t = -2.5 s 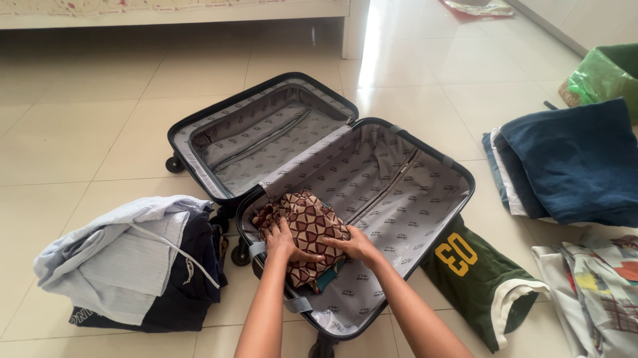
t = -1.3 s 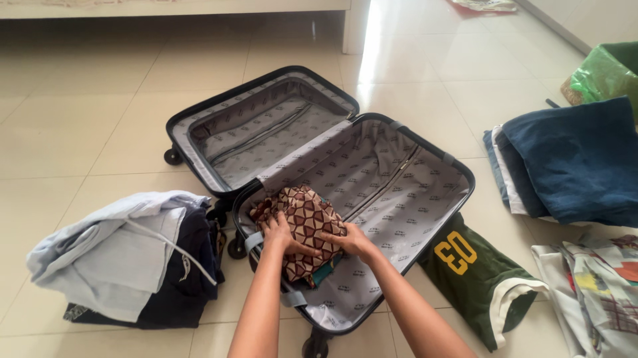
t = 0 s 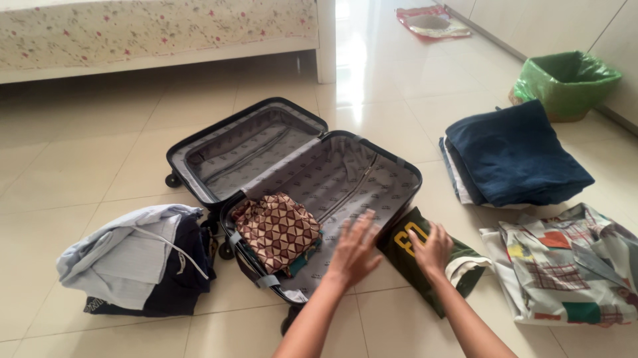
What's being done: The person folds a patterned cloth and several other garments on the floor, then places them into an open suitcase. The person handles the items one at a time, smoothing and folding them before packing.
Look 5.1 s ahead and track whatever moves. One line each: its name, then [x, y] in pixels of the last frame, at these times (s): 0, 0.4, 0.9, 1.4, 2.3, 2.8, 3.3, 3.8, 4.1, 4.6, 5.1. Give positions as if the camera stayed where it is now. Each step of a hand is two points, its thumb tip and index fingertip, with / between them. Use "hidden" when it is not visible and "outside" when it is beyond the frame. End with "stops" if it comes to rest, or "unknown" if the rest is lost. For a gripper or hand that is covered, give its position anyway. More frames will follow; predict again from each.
green jersey with yellow 03: [434, 261] [429, 252] [423, 249] [444, 229] [279, 213] [278, 222] [274, 220] [277, 221] [275, 220] stops
left hand: [383, 257]/[376, 224] [397, 287]/[403, 253] [401, 298]/[402, 257] [414, 276]/[406, 242] [253, 204]/[249, 200] [285, 224]/[250, 193] [292, 265]/[264, 209] stops
right hand: [410, 232]/[433, 221] [444, 261]/[478, 262] [434, 253]/[440, 257] [447, 219]/[448, 212] [305, 214]/[303, 213] [291, 230]/[330, 216] [300, 264]/[283, 211] [299, 263]/[284, 211] [300, 262]/[283, 210] [298, 263]/[285, 210] [308, 265]/[284, 209]

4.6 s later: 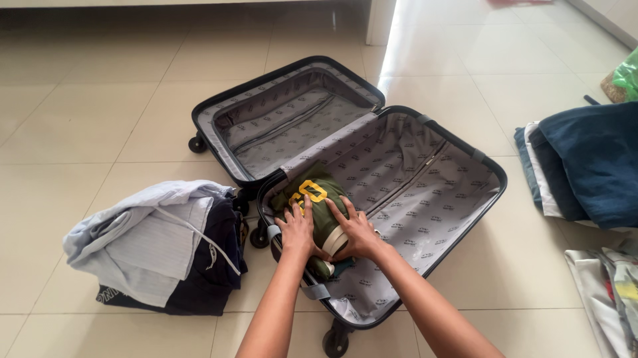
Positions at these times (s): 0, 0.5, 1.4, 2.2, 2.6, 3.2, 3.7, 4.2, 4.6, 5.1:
green jersey with yellow 03: [319, 212] [316, 212] [316, 218] [316, 219] [311, 224] [325, 217] stops
light blue drawstring garment: [140, 240] [140, 240] [140, 240] [140, 240] [140, 240] [182, 224] [167, 220] [187, 161] [316, 185] [400, 154]
left hand: [327, 261]/[302, 194] [328, 261]/[302, 194] [315, 241]/[305, 189] [337, 234]/[313, 186] [194, 189]/[166, 174] [151, 224]/[102, 237] [105, 199]/[91, 199] [163, 135]/[152, 139] [287, 138]/[249, 130] [343, 115]/[347, 116]
right hand: [336, 262]/[327, 200] [348, 267]/[325, 198] [346, 244]/[310, 189] [349, 246]/[315, 187] [353, 244]/[316, 189] [356, 211]/[341, 180] [317, 209]/[304, 183] [279, 211]/[284, 166] [337, 219]/[375, 151] [408, 181]/[408, 160]

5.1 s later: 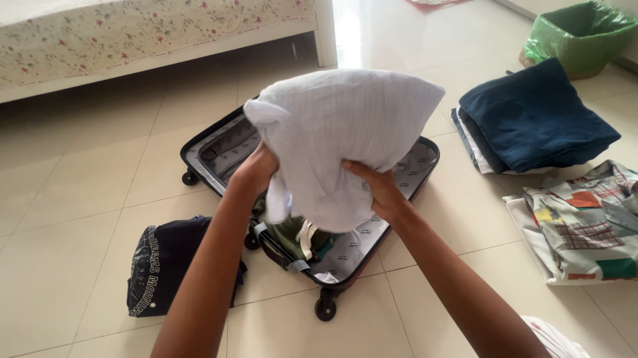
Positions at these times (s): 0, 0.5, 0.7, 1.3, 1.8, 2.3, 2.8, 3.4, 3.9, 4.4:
light blue drawstring garment: [337, 144] [365, 188] [356, 219] [351, 225] [342, 236] [347, 232] [346, 234] [350, 234] [347, 238] [342, 230]
left hand: [287, 123]/[295, 125] [347, 179]/[325, 149] [340, 209]/[326, 184] [352, 231]/[329, 206] [345, 263]/[324, 232] [350, 267]/[322, 241] [350, 270]/[325, 237] [339, 253]/[328, 243] [343, 263]/[330, 251] [346, 260]/[342, 246]
right hand: [348, 164]/[352, 150] [356, 192]/[369, 183] [348, 219]/[352, 219] [371, 220]/[373, 214] [370, 254]/[336, 205] [371, 249]/[340, 208] [375, 254]/[343, 202] [382, 220]/[347, 196] [369, 225]/[348, 204] [365, 240]/[361, 204]

